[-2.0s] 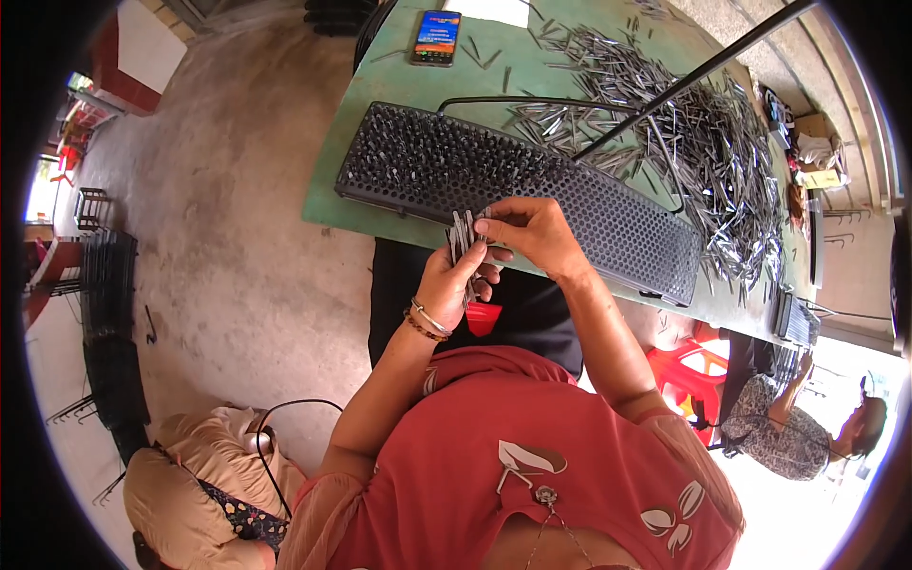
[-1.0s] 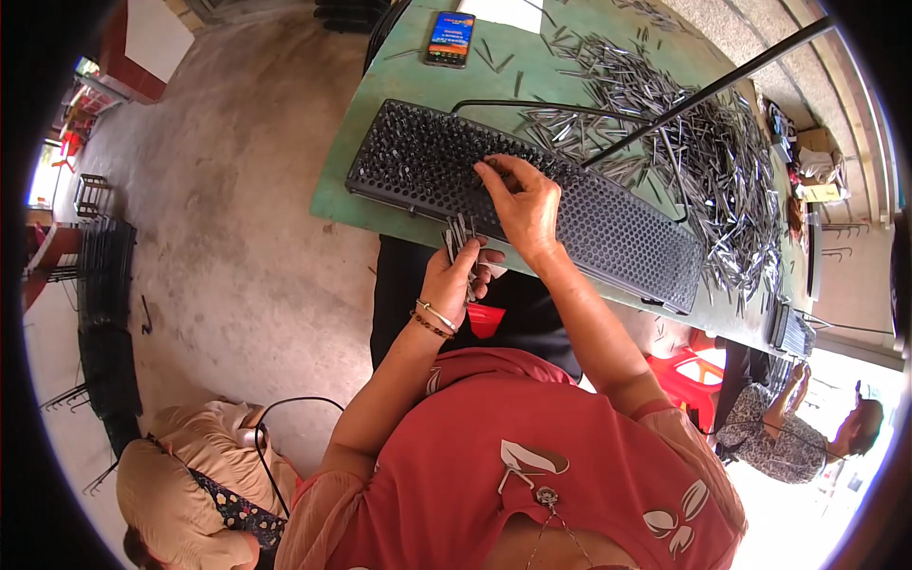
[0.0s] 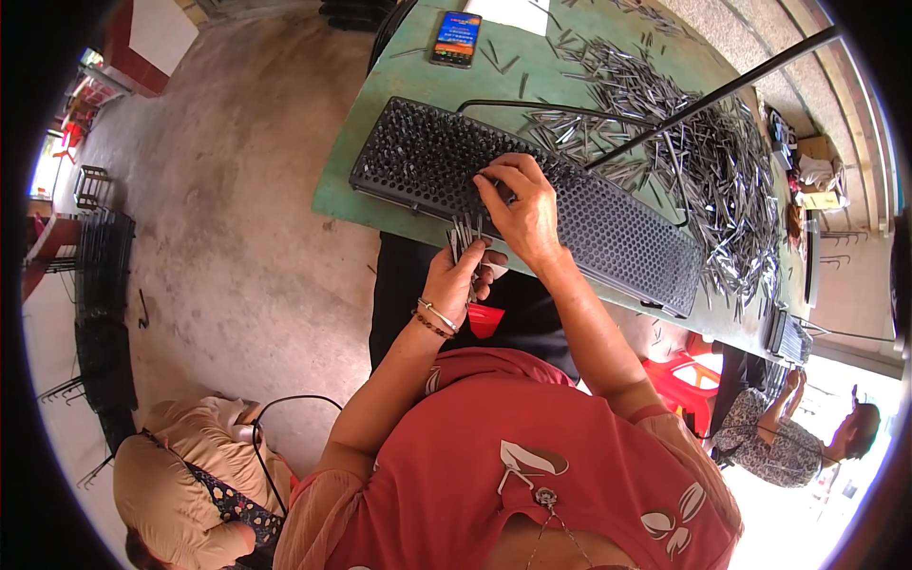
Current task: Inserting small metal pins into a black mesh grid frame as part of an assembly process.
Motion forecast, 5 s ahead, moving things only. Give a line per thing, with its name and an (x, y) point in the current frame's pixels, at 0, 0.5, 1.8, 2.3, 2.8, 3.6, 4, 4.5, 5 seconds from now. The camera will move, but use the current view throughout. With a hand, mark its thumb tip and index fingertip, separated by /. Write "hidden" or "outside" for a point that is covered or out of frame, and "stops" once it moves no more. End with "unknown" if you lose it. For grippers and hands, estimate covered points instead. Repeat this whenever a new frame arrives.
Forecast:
right hand: (484, 181)/(490, 173) (480, 185)/(487, 177) (495, 180)/(499, 165) (486, 214)/(487, 210) (494, 161)/(496, 155) (475, 182)/(479, 169) (474, 189)/(474, 173) (468, 180)/(465, 167) (474, 187)/(472, 174)

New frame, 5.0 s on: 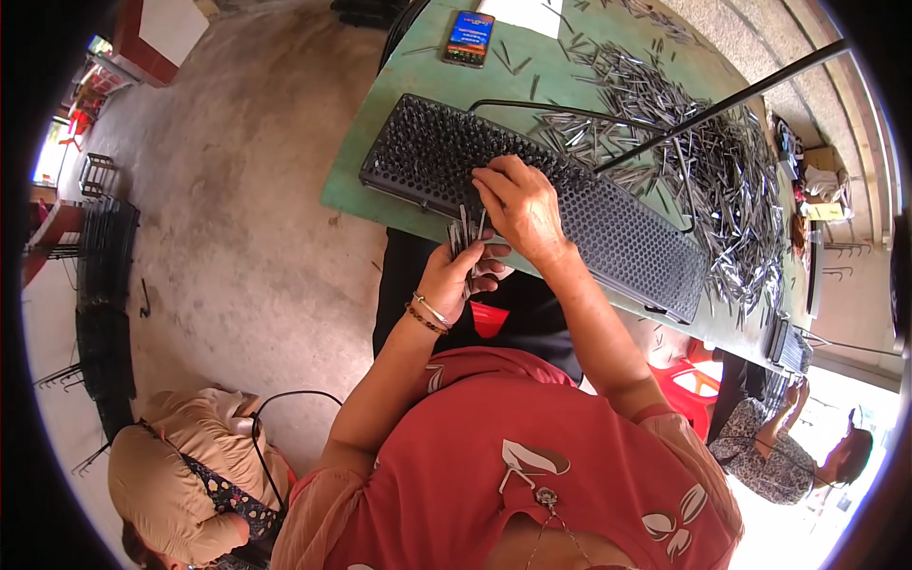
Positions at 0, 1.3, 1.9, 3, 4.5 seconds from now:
right hand: (483, 187)/(482, 174) (472, 187)/(474, 173) (488, 175)/(491, 168) (497, 178)/(500, 168) (495, 202)/(493, 189)

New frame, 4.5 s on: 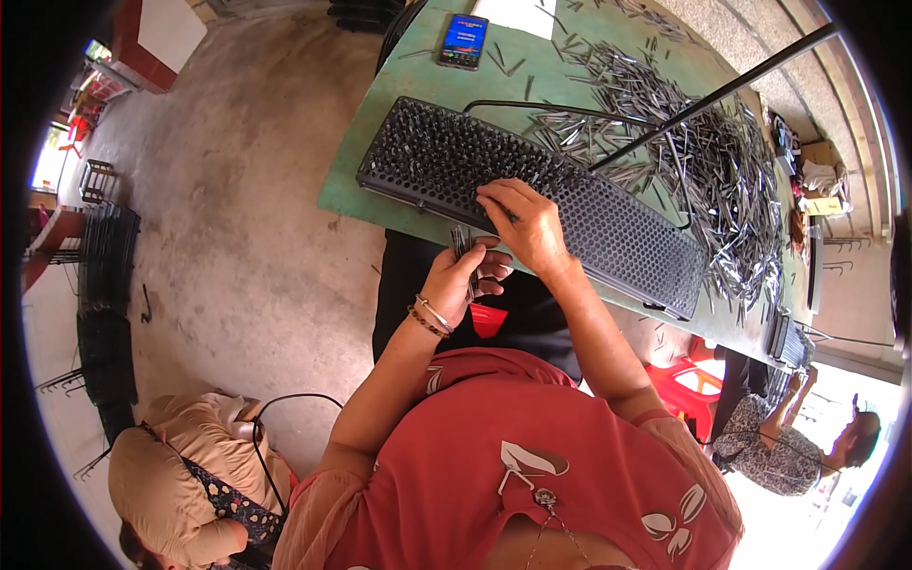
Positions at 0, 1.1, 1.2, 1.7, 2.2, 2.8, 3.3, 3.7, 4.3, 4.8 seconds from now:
bunch of metal pins: (463, 248) (454, 262) (451, 260) (444, 248) (445, 246) (452, 255) (462, 252) stops
left hand: (481, 245)/(496, 244) (461, 242)/(486, 240) (458, 243)/(483, 241) (455, 243)/(470, 246) (463, 240)/(477, 244) (462, 247)/(480, 242) (465, 259)/(485, 245) (469, 262)/(487, 246) (470, 257)/(487, 244) (471, 252)/(486, 239)
right hand: (491, 200)/(488, 187) (466, 177)/(465, 161) (464, 181)/(463, 166) (466, 220)/(470, 212) (481, 210)/(482, 204) (477, 187)/(483, 177) (473, 195)/(477, 179) (477, 195)/(478, 178) (473, 192)/(472, 177) (482, 193)/(483, 177)

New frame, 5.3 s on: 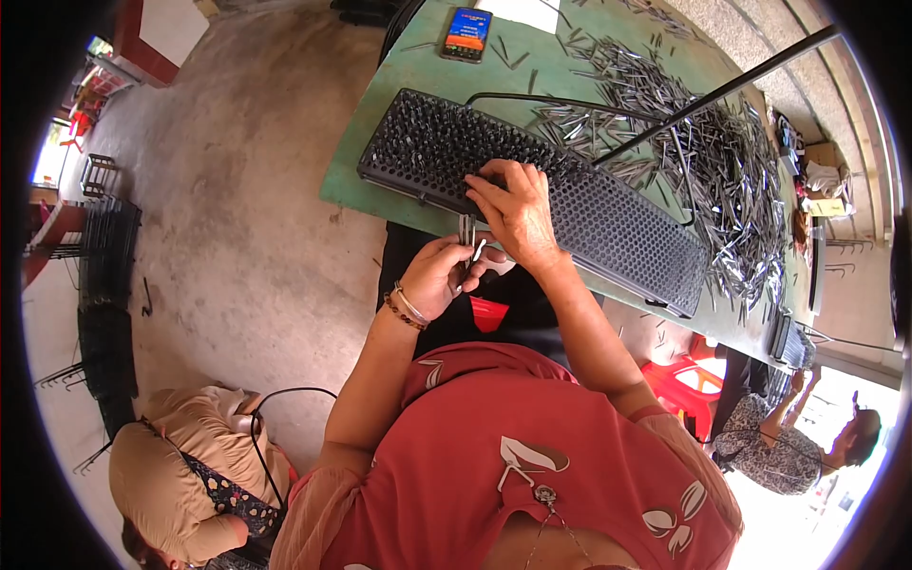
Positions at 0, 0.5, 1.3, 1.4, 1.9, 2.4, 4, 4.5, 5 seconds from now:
left hand: (468, 247)/(491, 239) (478, 245)/(499, 244) (472, 239)/(492, 235) (474, 239)/(492, 237) (490, 246)/(505, 242) (484, 253)/(499, 245) (482, 251)/(501, 243) stops
right hand: (477, 197)/(475, 178) (496, 209)/(491, 207) (487, 197)/(485, 182) (486, 202)/(485, 187) (514, 186)/(517, 175) (504, 195)/(508, 181) (505, 205)/(506, 188) (499, 196)/(501, 185) (507, 205)/(511, 195)

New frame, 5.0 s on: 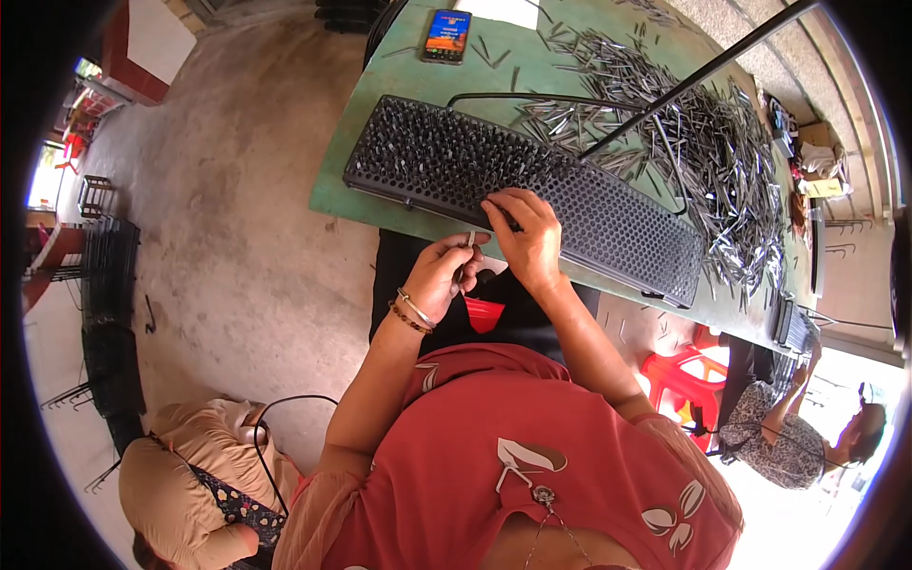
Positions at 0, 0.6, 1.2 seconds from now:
left hand: (468, 249)/(486, 239) (474, 244)/(486, 236) (364, 184)/(367, 172)
right hand: (493, 205)/(496, 195) (517, 198)/(517, 190) (498, 190)/(501, 176)

